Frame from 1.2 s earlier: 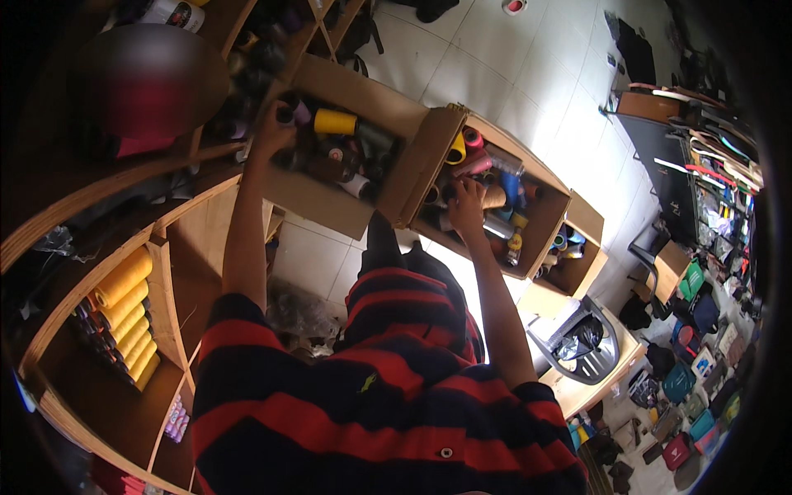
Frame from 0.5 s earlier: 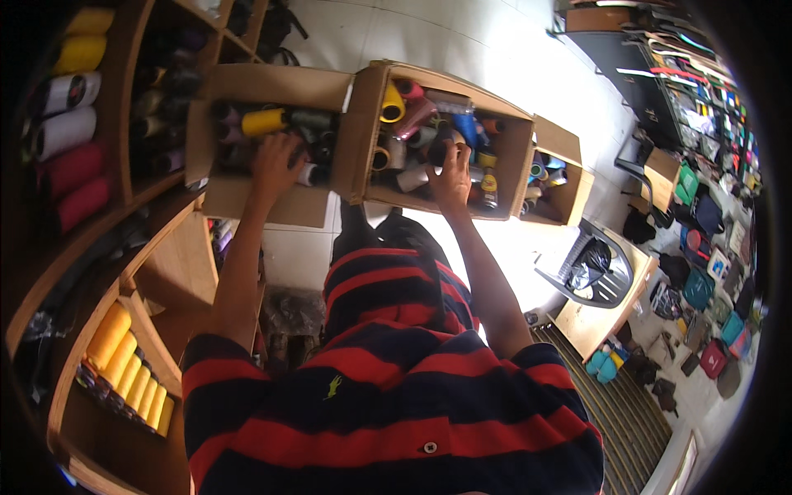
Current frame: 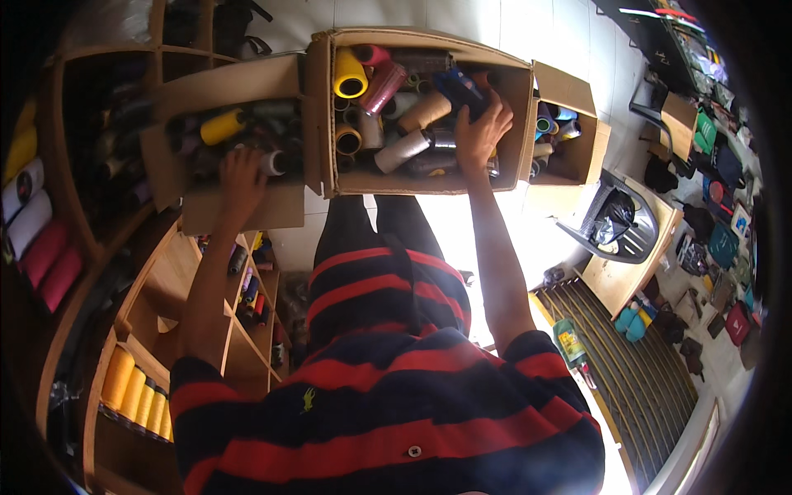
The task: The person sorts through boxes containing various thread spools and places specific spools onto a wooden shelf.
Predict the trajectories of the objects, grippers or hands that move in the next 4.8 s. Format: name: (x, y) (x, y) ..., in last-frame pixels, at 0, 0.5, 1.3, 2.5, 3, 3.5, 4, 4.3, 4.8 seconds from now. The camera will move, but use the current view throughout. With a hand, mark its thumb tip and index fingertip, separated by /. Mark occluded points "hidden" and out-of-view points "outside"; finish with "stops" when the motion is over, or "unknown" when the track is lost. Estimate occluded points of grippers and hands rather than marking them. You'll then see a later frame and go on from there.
tan thread spool: (426, 111) (426, 111) (426, 111) (410, 105) (421, 107) stops
pale grey thread spool: (401, 151) (418, 140) hidden hidden hidden hidden hidden hidden hidden
grey-green thread spool: hidden hidden hidden (407, 170) (393, 150) (400, 152) (399, 151) (400, 149) (395, 143)
dark maroon thread spool: hidden hidden hidden hidden (419, 152) (391, 133) (388, 133) (389, 133) hidden
left hand: (266, 173)/(266, 151) (377, 155)/(393, 134) (389, 158)/(388, 132) (420, 137)/(399, 118) (401, 162)/(389, 140) (382, 155)/(376, 124) (382, 154)/(377, 124) (387, 155)/(382, 126) (395, 154)/(389, 125)
right hand: (455, 106)/(482, 96) (431, 152)/(431, 127) (437, 164)/(440, 134) (444, 161)/(437, 148) (444, 145)/(436, 132) (423, 153)/(420, 141) (428, 158)/(418, 145) (432, 149)/(425, 136) (428, 154)/(415, 141)

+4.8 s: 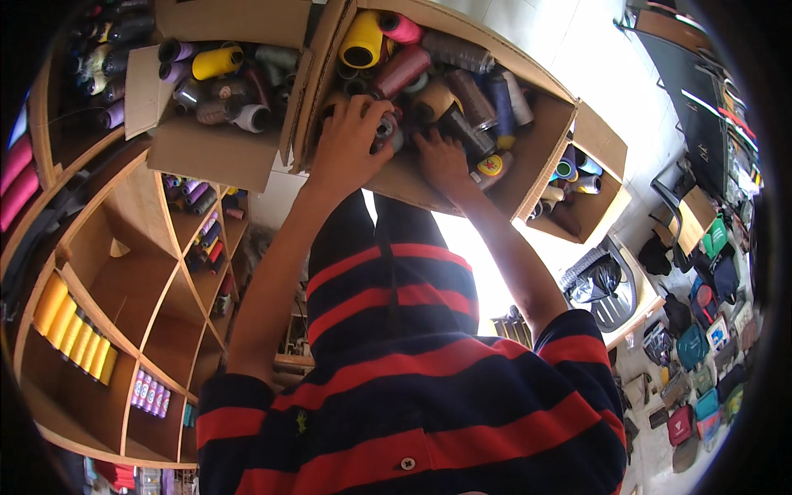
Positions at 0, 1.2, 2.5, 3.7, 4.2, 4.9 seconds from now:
slim lilac thread spool: hidden hidden (443, 141) (231, 474) (205, 452) (195, 420)
thick lilac thread spool: hidden hidden (462, 169) (234, 450) (221, 447) (228, 445)
grey-green thread spool: (389, 131) (388, 129) (351, 197) hidden hidden hidden
left hand: (385, 144)/(388, 109) (390, 143)/(393, 110) (324, 235)/(316, 213) (240, 457)/(223, 442) (216, 451)/(209, 441) (222, 450)/(220, 445)
right hand: (428, 154)/(418, 136) (422, 139)/(445, 114) (479, 143)/(485, 125) (207, 461)/(195, 465) (213, 439)/(196, 437) (199, 413)/(188, 415)

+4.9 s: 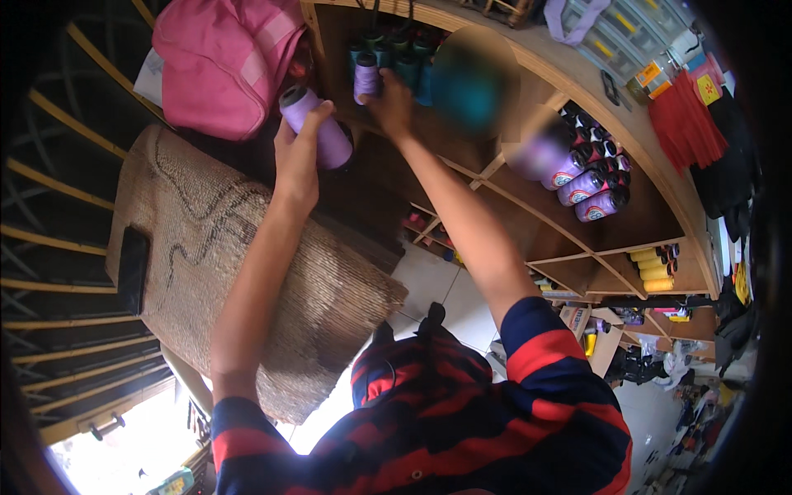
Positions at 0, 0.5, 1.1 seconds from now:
slim lilac thread spool: (366, 78) (351, 75) (343, 73)
thick lilac thread spool: (316, 127) (314, 128) (343, 119)
left hand: (323, 99)/(318, 98) (323, 106)/(322, 104) (347, 113)/(330, 98)
right hand: (362, 94)/(379, 71) (355, 92)/(367, 78) (350, 149)/(370, 115)

